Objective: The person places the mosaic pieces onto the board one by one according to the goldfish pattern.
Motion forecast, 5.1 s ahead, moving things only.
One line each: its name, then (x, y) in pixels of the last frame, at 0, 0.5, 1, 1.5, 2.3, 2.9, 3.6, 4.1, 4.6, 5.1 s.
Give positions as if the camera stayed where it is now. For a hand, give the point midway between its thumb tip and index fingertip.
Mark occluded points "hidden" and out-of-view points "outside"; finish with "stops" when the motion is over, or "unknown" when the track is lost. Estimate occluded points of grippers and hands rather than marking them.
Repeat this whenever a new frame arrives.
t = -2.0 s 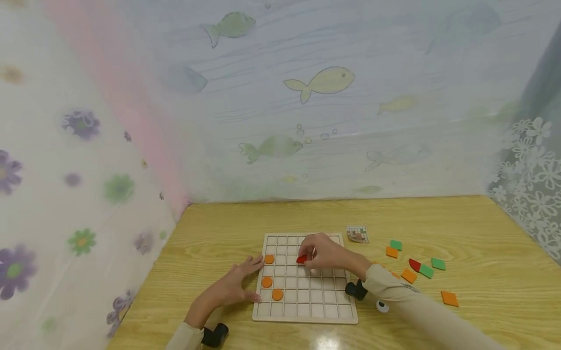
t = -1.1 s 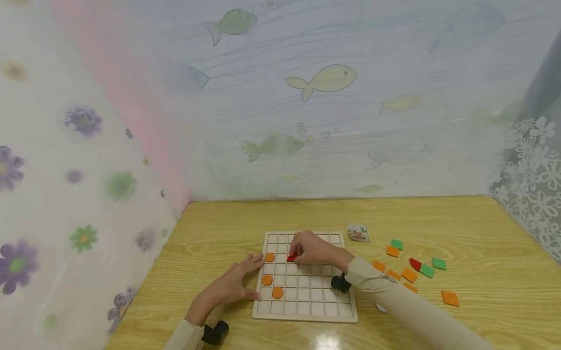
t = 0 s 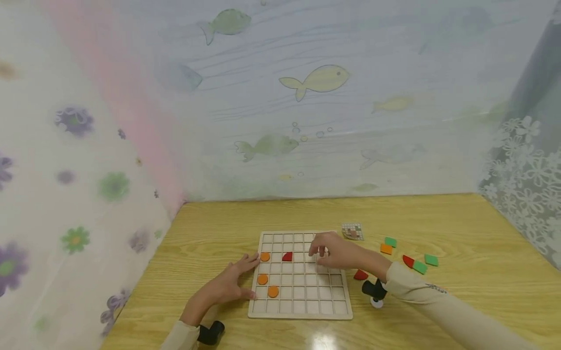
orange square tile: (442, 294) (442, 294) (442, 294) (442, 293) (442, 293) (437, 291) (397, 274) (366, 269) (342, 267) (324, 268)
right hand: (311, 259) (356, 259) (390, 272) (420, 282) (437, 297) (432, 293) (395, 276) (362, 270) (338, 269) (322, 270)

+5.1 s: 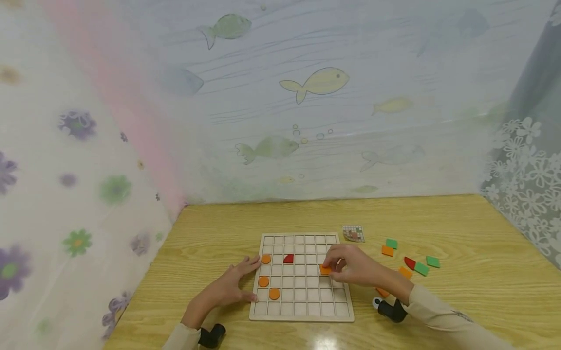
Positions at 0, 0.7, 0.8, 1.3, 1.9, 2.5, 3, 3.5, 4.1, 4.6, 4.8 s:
orange square tile: (325, 270) (303, 270) (300, 271) (291, 272) stops
right hand: (323, 272) (301, 271) (299, 271) (288, 272) (285, 271) (298, 268) (331, 265) (360, 275) (375, 296) (374, 306) (371, 307)

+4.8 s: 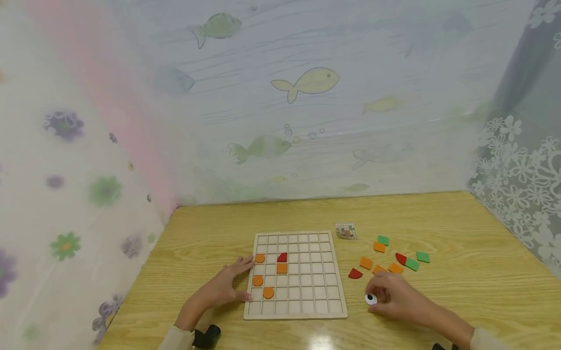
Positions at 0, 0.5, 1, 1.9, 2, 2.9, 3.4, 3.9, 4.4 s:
round white eye tile: (372, 299) (370, 299) (354, 289) (309, 281) (305, 282) (283, 280) stops
right hand: (364, 303) (362, 302) (347, 292) (303, 283) (300, 283) (277, 283) (276, 283) (280, 280) (300, 273)

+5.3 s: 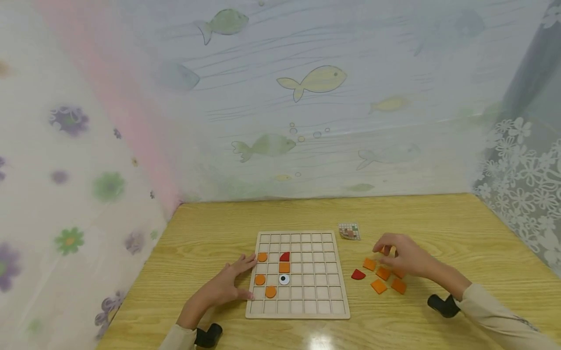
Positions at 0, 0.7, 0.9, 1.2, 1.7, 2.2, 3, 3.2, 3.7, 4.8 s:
red quarter-circle tile: hidden (405, 260) (405, 260) (405, 260) (407, 261) (404, 264) (393, 259) (387, 260) (364, 263) (312, 287)
right hand: (373, 256) (398, 260) (399, 262) (399, 262) (399, 264) (401, 265) (391, 261) (385, 261) (362, 266) (311, 289)

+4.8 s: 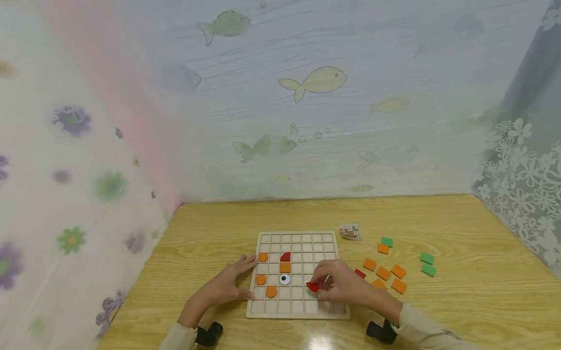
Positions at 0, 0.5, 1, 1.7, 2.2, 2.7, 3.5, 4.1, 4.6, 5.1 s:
red quarter-circle tile: (313, 287) (295, 291) (286, 294) stops
orange square tile: (399, 286) (399, 286) (399, 286) (399, 286) (399, 286) (399, 286) (399, 286) (399, 286) (398, 286) (386, 283)
right hand: (312, 289) (295, 294) (284, 296) (282, 293) (301, 287) (343, 275) (389, 283) (390, 287) (392, 288) (382, 284)

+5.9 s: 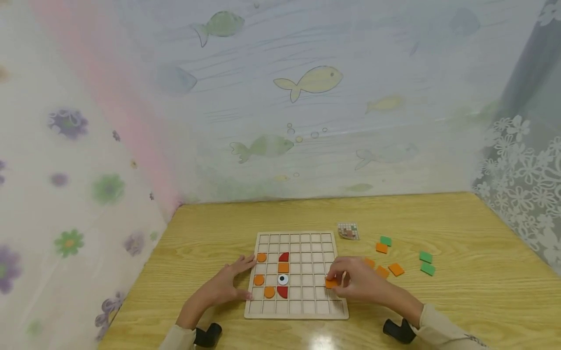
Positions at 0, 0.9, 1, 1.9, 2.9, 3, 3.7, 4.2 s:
orange square tile: (331, 284) (298, 294) stops
right hand: (326, 286) (295, 295) (293, 295) (295, 293) (346, 277) (351, 278) (372, 288) (371, 288)

